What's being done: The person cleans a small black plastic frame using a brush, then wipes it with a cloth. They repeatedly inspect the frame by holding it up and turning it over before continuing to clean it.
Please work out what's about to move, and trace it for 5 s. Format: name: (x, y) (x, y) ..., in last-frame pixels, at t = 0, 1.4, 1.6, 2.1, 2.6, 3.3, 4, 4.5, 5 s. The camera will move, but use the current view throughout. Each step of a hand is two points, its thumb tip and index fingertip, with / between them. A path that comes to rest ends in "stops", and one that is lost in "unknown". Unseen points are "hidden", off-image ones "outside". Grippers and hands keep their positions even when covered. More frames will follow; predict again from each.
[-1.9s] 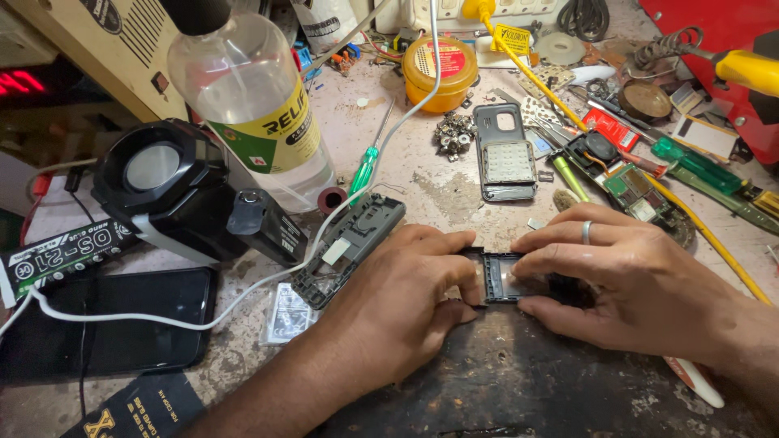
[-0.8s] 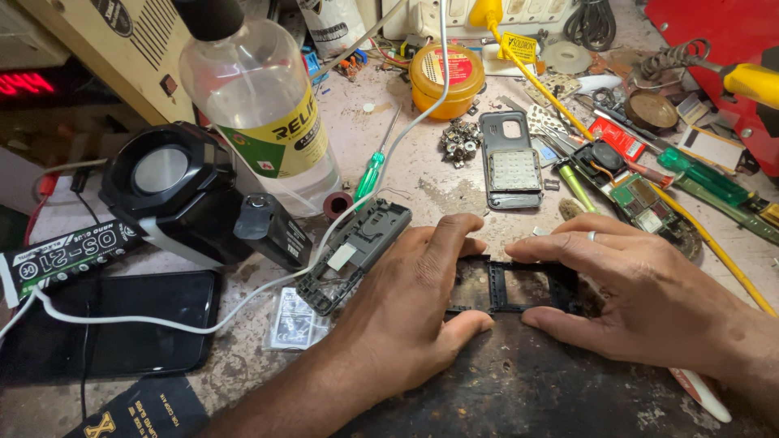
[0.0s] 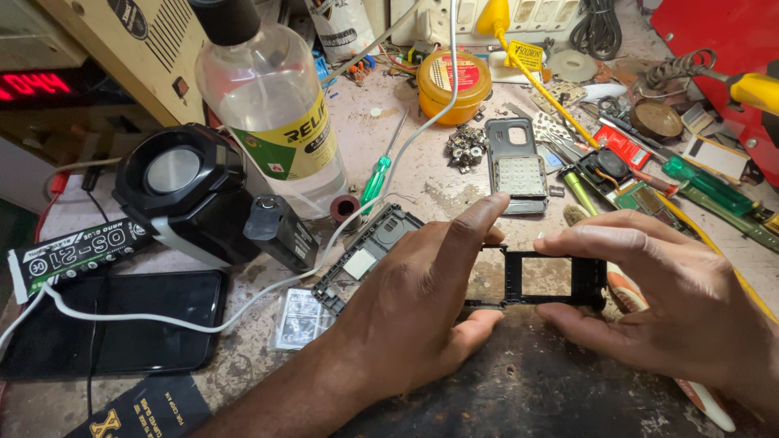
right hand: (552, 311)/(562, 237) (556, 316)/(572, 232) (554, 312)/(573, 228) (553, 310)/(575, 225) (557, 310)/(577, 223) (561, 314)/(574, 226) (562, 313)/(576, 224) (551, 312)/(575, 230) (554, 312)/(579, 240)

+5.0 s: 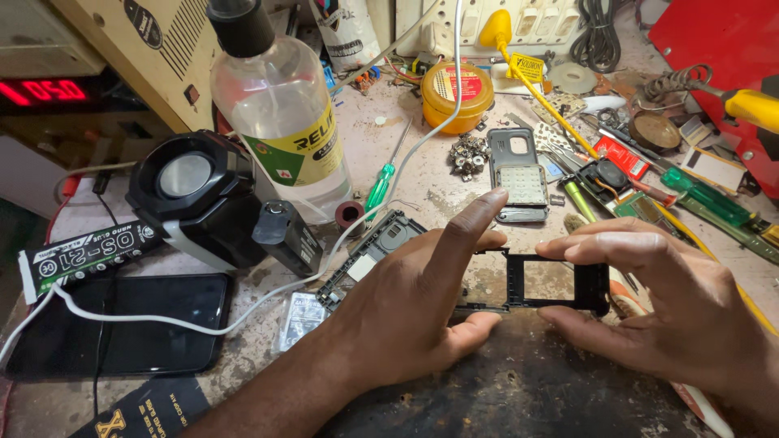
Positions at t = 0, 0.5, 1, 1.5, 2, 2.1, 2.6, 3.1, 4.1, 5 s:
black plastic phone frame: (527, 281) (527, 280) (531, 279) (536, 286) (538, 284) (538, 284) (530, 285) (515, 292) (511, 298) (511, 302)
left hand: (493, 329)/(495, 188) (489, 325)/(501, 192) (490, 327)/(500, 193) (489, 326)/(507, 194) (492, 325)/(509, 193) (490, 323)/(508, 194) (487, 324)/(502, 191) (484, 331)/(491, 193) (485, 338)/(489, 205) (484, 338)/(484, 218)
right hand: (553, 318)/(577, 248) (549, 319)/(582, 244) (551, 318)/(582, 247) (548, 326)/(584, 262) (553, 327)/(591, 266) (553, 324)/(595, 265) (551, 323)/(601, 255) (546, 319)/(574, 248) (540, 330)/(541, 248) (534, 328)/(523, 269)

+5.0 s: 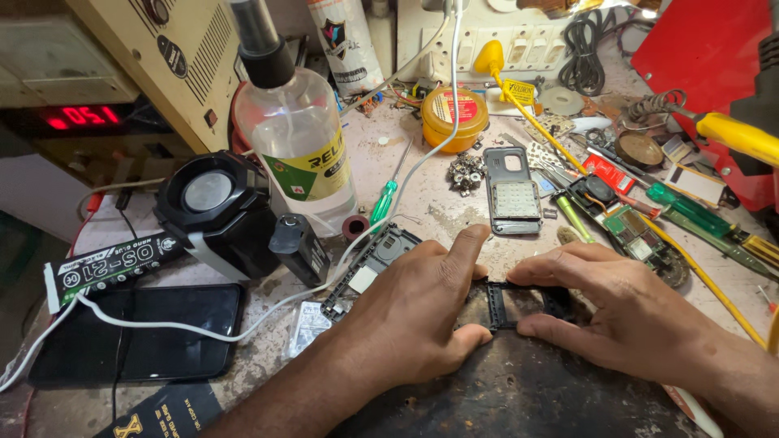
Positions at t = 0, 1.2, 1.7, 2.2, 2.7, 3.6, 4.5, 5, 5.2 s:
black plastic phone frame: (506, 305) (507, 305) (507, 305) (508, 305) (510, 305) (547, 292) (558, 295) stops
left hand: (481, 339)/(480, 228) (483, 343)/(484, 230) (484, 343)/(489, 228) (485, 340)/(487, 225) (487, 338)/(497, 255) (512, 322)/(523, 281) (504, 284)/(536, 284) (502, 281)/(538, 294) (511, 294)/(546, 295)
right hand: (528, 330)/(516, 276) (519, 341)/(501, 278) (520, 339)/(502, 277) (518, 340)/(503, 279) (545, 339)/(515, 264) (590, 300)/(563, 239) (629, 226)/(567, 243) (627, 224)/(560, 246) (633, 227)/(564, 244)

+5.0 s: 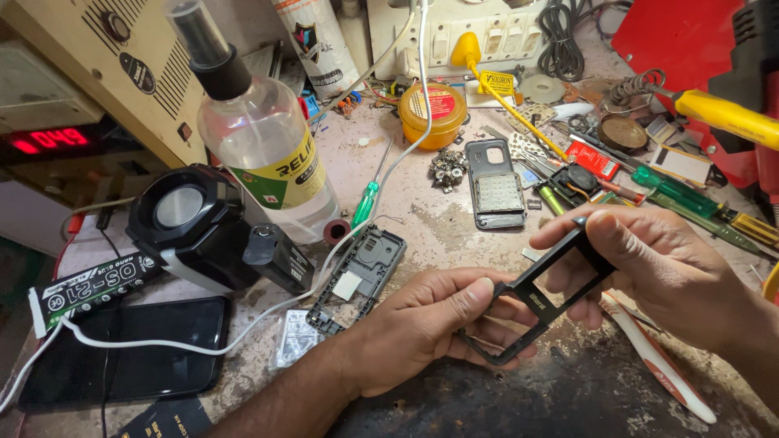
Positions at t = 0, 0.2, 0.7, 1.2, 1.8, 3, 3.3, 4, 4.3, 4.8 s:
black plastic phone frame: (542, 293) (541, 293) (539, 283) (540, 286) (531, 291) (513, 291) (506, 293) (498, 311) stops
left hand: (482, 283)/(522, 293) (492, 296)/(530, 293) (498, 302)/(527, 290) (499, 306)/(529, 290) (481, 279)/(520, 285) (513, 350)/(489, 251) (499, 361)/(467, 259) (491, 375)/(463, 282) (482, 364)/(460, 280) (472, 358)/(456, 283)
right hand: (605, 217)/(542, 242) (611, 219)/(546, 240) (617, 228)/(549, 237) (623, 235)/(548, 246) (588, 243)/(544, 239) (564, 242)/(536, 240) (538, 307)/(519, 249) (527, 344)/(512, 281) stops

